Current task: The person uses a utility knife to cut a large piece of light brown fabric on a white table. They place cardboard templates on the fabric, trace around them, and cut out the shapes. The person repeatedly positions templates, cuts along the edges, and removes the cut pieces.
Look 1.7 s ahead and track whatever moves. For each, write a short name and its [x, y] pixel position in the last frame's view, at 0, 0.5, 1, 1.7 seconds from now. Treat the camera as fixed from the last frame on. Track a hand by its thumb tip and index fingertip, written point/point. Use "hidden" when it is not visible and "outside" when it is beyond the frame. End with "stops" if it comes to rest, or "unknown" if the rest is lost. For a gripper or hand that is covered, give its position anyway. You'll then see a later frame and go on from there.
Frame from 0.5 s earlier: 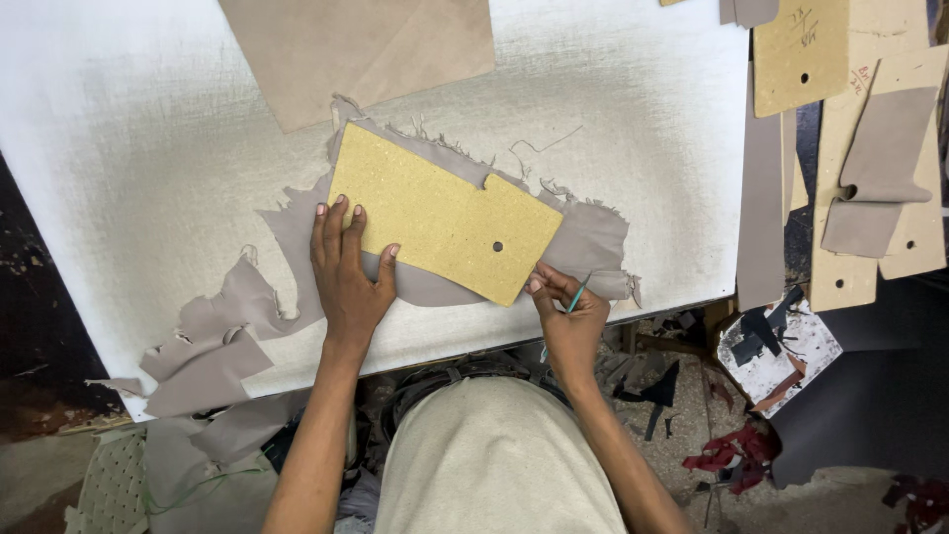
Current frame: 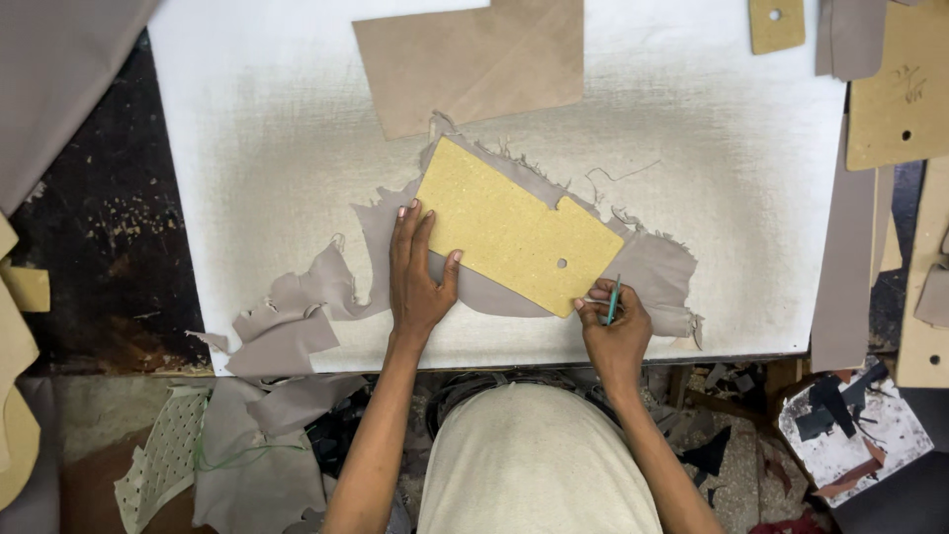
yellow notched cardboard template with a hole: [513, 225] [505, 234] [510, 239] [502, 244]
teal utility knife: [612, 303] [724, 314] [698, 285] [668, 287]
left hand: [453, 251]/[429, 217] [384, 280]/[365, 278] [396, 292]/[386, 301] [439, 283]/[426, 256]
right hand: [580, 301]/[598, 287] [671, 309]/[715, 316] [674, 276]/[692, 287] [646, 272]/[658, 266]

